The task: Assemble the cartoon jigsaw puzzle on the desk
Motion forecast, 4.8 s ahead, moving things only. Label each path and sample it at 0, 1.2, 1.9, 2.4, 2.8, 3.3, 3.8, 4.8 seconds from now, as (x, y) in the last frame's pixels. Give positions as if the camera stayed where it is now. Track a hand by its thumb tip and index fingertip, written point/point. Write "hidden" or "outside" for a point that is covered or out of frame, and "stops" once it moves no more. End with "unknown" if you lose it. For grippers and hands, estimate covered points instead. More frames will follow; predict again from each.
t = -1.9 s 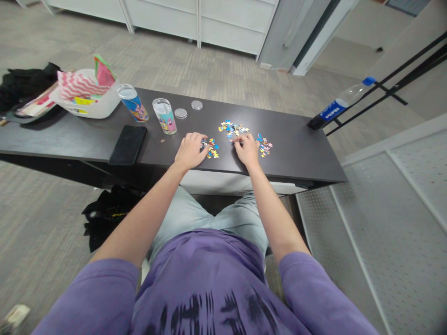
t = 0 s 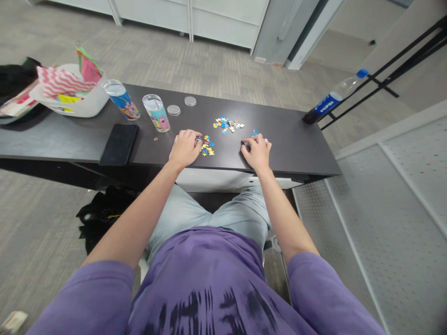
pale pink and white puzzle piece: hidden (230, 137) (227, 140) (231, 143) (229, 143) (247, 146) hidden hidden
right hand: (244, 146)/(241, 143) (235, 141)/(230, 139) (230, 141)/(227, 140) (233, 139)/(235, 145) (233, 151)/(229, 145) (240, 157)/(242, 147) (230, 160)/(228, 153) (223, 139)/(223, 138)

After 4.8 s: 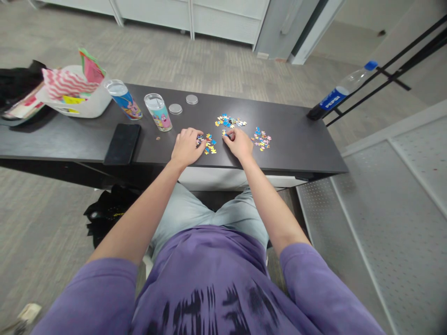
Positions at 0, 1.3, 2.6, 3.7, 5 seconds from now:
blue puzzle piece: hidden (226, 147) (223, 147) (215, 148) hidden
right hand: (225, 137)/(225, 136) (230, 136)/(228, 135) (227, 143)/(225, 143) (222, 143)/(221, 137) (236, 138)/(232, 139)

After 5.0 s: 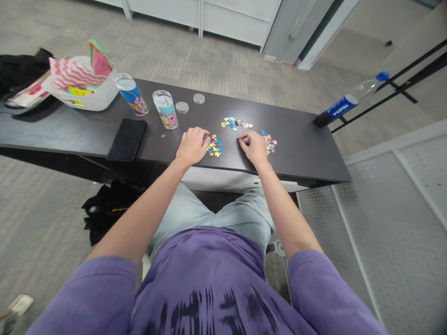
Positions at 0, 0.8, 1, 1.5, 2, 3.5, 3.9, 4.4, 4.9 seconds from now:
blue puzzle piece: (237, 139) (262, 142) hidden hidden hidden hidden hidden hidden hidden
yellow puzzle piece: hidden hidden hidden hidden hidden (219, 135) (222, 137) (246, 144) (257, 144)
right hand: (241, 140)/(238, 141) (255, 144)/(255, 139) (233, 139)/(233, 131) (248, 137)/(252, 134) (229, 135)/(227, 130) (220, 139)/(217, 135) (227, 140)/(223, 135) (245, 150)/(242, 144) (258, 151)/(256, 146)

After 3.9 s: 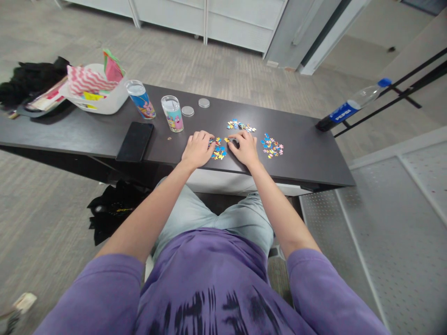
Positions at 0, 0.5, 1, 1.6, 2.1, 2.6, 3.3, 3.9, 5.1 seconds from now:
yellow puzzle piece: (226, 140) (249, 147) (261, 147) (266, 151) hidden hidden hidden hidden hidden
yellow and pink puzzle piece: hidden hidden hidden hidden hidden hidden (240, 132) (249, 149) hidden
right hand: (230, 143)/(227, 138) (248, 153)/(245, 147) (261, 154)/(259, 149) (231, 147)/(229, 137) (231, 147)/(228, 140) (235, 152)/(230, 144) (233, 139)/(235, 131) (249, 159)/(247, 152) (238, 139)/(238, 135)

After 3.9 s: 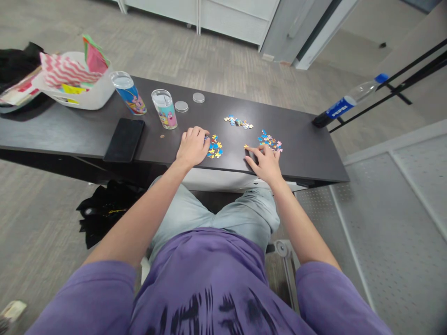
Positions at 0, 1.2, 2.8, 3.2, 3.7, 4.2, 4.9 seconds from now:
green and blue patterned puzzle piece: hidden (234, 130) hidden (228, 142) stops
blue and white puzzle piece: hidden hidden hidden hidden hidden (232, 123) (225, 129)
right hand: (246, 157)/(243, 149) (235, 136)/(235, 132) unknown

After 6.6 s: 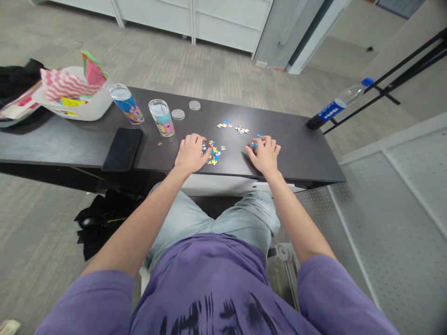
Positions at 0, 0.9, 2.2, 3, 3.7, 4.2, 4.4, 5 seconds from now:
bright blue puzzle piece: hidden hidden hidden (234, 130) (231, 145) hidden hidden hidden
right hand: (247, 148)/(250, 142) (237, 129)/(238, 125) (243, 151)/(241, 147) (233, 137)/(233, 129) (233, 148)/(230, 144) (223, 139)/(220, 133) (216, 135)/(214, 129) (220, 136)/(219, 134)

